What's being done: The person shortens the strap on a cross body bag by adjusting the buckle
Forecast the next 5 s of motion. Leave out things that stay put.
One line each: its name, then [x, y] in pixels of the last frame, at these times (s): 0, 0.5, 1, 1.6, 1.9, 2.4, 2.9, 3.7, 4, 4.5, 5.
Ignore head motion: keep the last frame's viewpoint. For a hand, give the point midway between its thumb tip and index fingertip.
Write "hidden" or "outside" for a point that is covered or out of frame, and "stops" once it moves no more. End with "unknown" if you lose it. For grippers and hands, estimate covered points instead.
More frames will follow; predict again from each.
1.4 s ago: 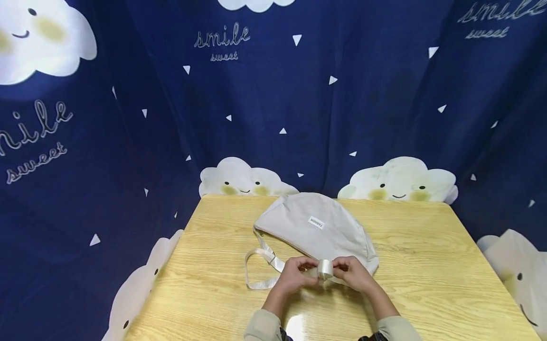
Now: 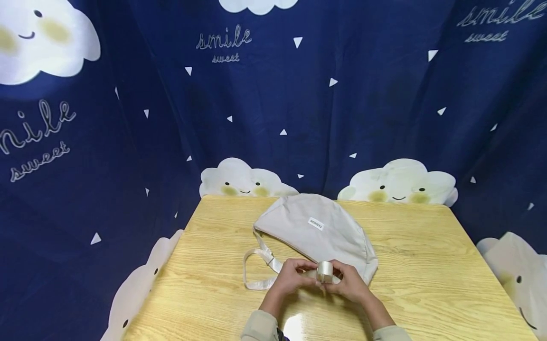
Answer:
left hand: [321, 275] [316, 275] [312, 275] [298, 271] [295, 273] [311, 272] [309, 274] [292, 265] [293, 265] [267, 244] [257, 232]
right hand: [323, 277] [326, 276] [328, 277] [332, 275] [332, 274] [330, 274] [330, 274] [334, 277] [334, 280] [335, 286] [340, 282]

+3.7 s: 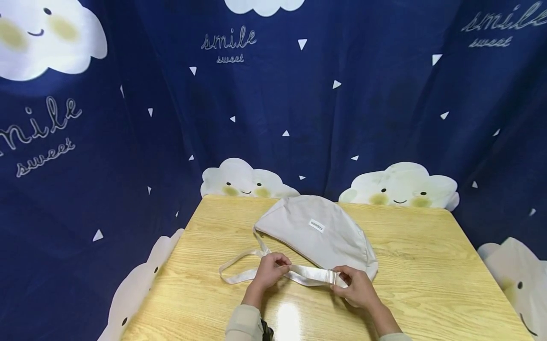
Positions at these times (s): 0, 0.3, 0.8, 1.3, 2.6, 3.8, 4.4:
left hand: [293, 266] [294, 267] [268, 245] [257, 233] [260, 239] stops
right hand: [334, 279] [334, 282] [335, 289] [341, 284] [366, 289] [384, 281] [371, 282]

